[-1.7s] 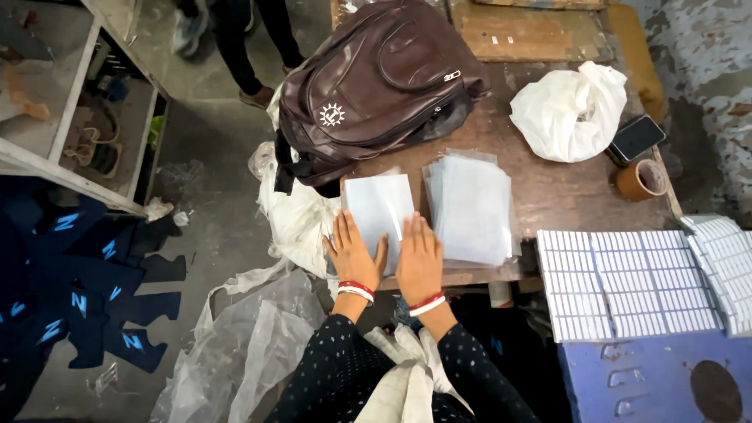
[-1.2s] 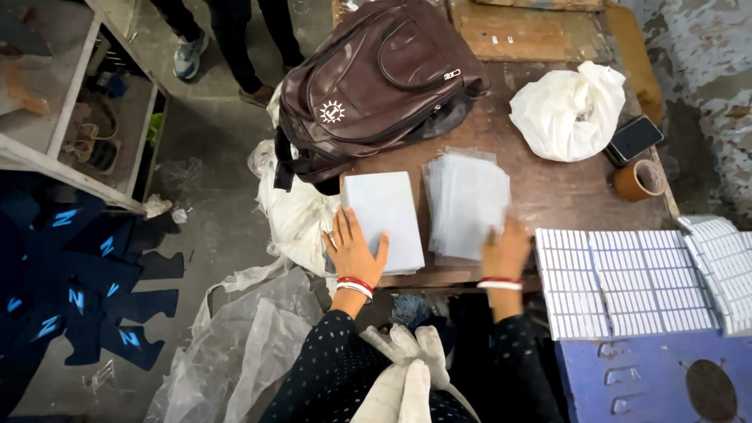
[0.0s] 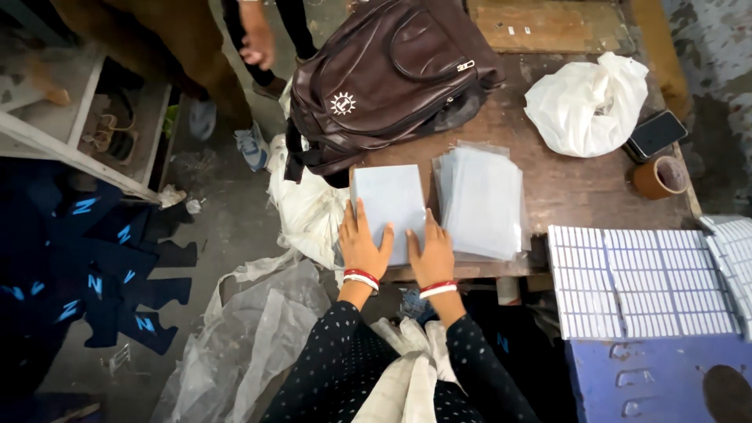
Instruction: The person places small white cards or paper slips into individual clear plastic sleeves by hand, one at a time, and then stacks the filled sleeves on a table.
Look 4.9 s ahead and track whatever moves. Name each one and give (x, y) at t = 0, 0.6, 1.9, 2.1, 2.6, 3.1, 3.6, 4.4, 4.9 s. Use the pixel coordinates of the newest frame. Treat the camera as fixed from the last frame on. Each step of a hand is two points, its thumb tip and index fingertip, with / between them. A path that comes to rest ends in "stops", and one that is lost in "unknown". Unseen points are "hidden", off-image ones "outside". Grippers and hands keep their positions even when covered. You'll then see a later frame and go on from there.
clear plastic sleeve: (390, 211) (483, 201) hidden hidden hidden hidden hidden hidden hidden
clear plastic sleeve: hidden (390, 213) (387, 205) (485, 193) (481, 202) hidden hidden hidden hidden
clear plastic sleeve: hidden hidden hidden (388, 211) (389, 209) (482, 199) (482, 198) hidden hidden
clear plastic sleeve: hidden hidden hidden hidden hidden hidden (386, 203) (386, 205) (481, 199)
left hand: (390, 227)/(356, 198) (385, 225)/(352, 198) (378, 220)/(352, 195) (381, 223)/(354, 197) (390, 222)/(357, 196) (386, 219)/(351, 196) (384, 215)/(350, 192) (381, 214)/(353, 195) (385, 219)/(355, 194)
right hand: (406, 236)/(423, 215) (484, 225)/(500, 211) (424, 226)/(421, 211) (499, 213)/(498, 203) (410, 232)/(427, 213) (501, 219)/(510, 206) (404, 225)/(424, 206) (414, 238)/(410, 208) (456, 219)/(472, 200)

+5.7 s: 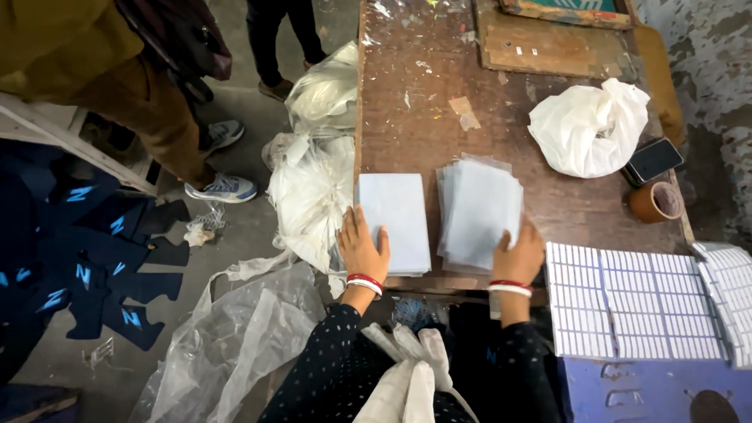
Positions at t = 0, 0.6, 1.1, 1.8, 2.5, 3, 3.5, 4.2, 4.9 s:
clear plastic sleeve: (394, 222) (392, 217) (394, 214) (434, 197) (483, 217) hidden hidden hidden hidden
clear plastic sleeve: hidden hidden hidden hidden (389, 217) (485, 216) (482, 214) hidden hidden
clear plastic sleeve: hidden hidden hidden hidden hidden (394, 221) (393, 218) (390, 220) (431, 216)
left hand: (384, 230)/(357, 206) (383, 228)/(363, 208) (376, 231)/(374, 224) (389, 222)/(388, 216) (392, 248)/(373, 222) (393, 247)/(362, 217) (390, 246)/(361, 217) (371, 235)/(368, 221) (392, 236)/(395, 234)
right hand: (500, 234)/(511, 217) (406, 244)/(427, 222) (408, 239)/(431, 216) (459, 215)/(465, 206) (408, 242)/(427, 225) (509, 236)/(519, 225) (407, 243)/(422, 225) (392, 247)/(414, 222) (436, 233)/(446, 221)

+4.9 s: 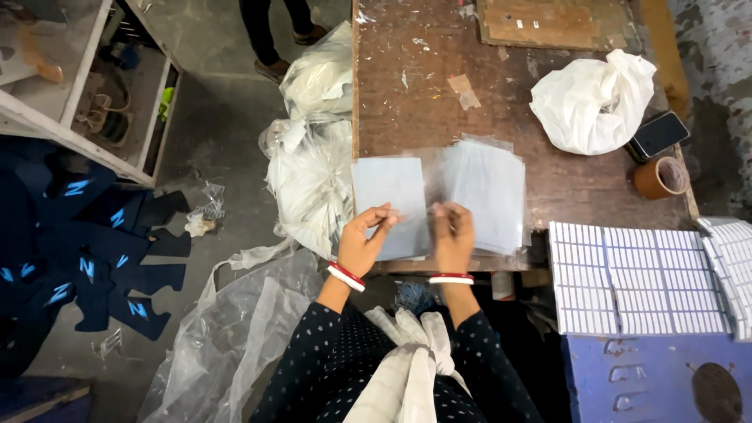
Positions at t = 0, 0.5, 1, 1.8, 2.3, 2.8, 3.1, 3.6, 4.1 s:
clear plastic sleeve: (432, 197) (485, 192) (485, 192) hidden hidden hidden hidden hidden hidden
clear plastic sleeve: hidden (392, 200) (385, 198) (486, 195) (484, 194) hidden hidden hidden hidden
clear plastic sleeve: hidden hidden hidden (393, 203) (394, 200) (389, 205) (485, 185) (488, 199) (488, 199)
left hand: (392, 220)/(395, 217) (382, 232)/(354, 205) (377, 229)/(360, 201) (376, 229)/(352, 202) (375, 232)/(369, 209) (377, 229)/(361, 223) (366, 226)/(359, 219) (374, 233)/(360, 221) (377, 234)/(363, 228)
right hand: (438, 214)/(448, 201) (455, 218)/(465, 203) (401, 231)/(415, 212) (516, 219)/(526, 212) (401, 239)/(427, 213) (421, 223)/(426, 207) (503, 206)/(513, 194) (423, 236)/(431, 225) (431, 230)/(433, 216)

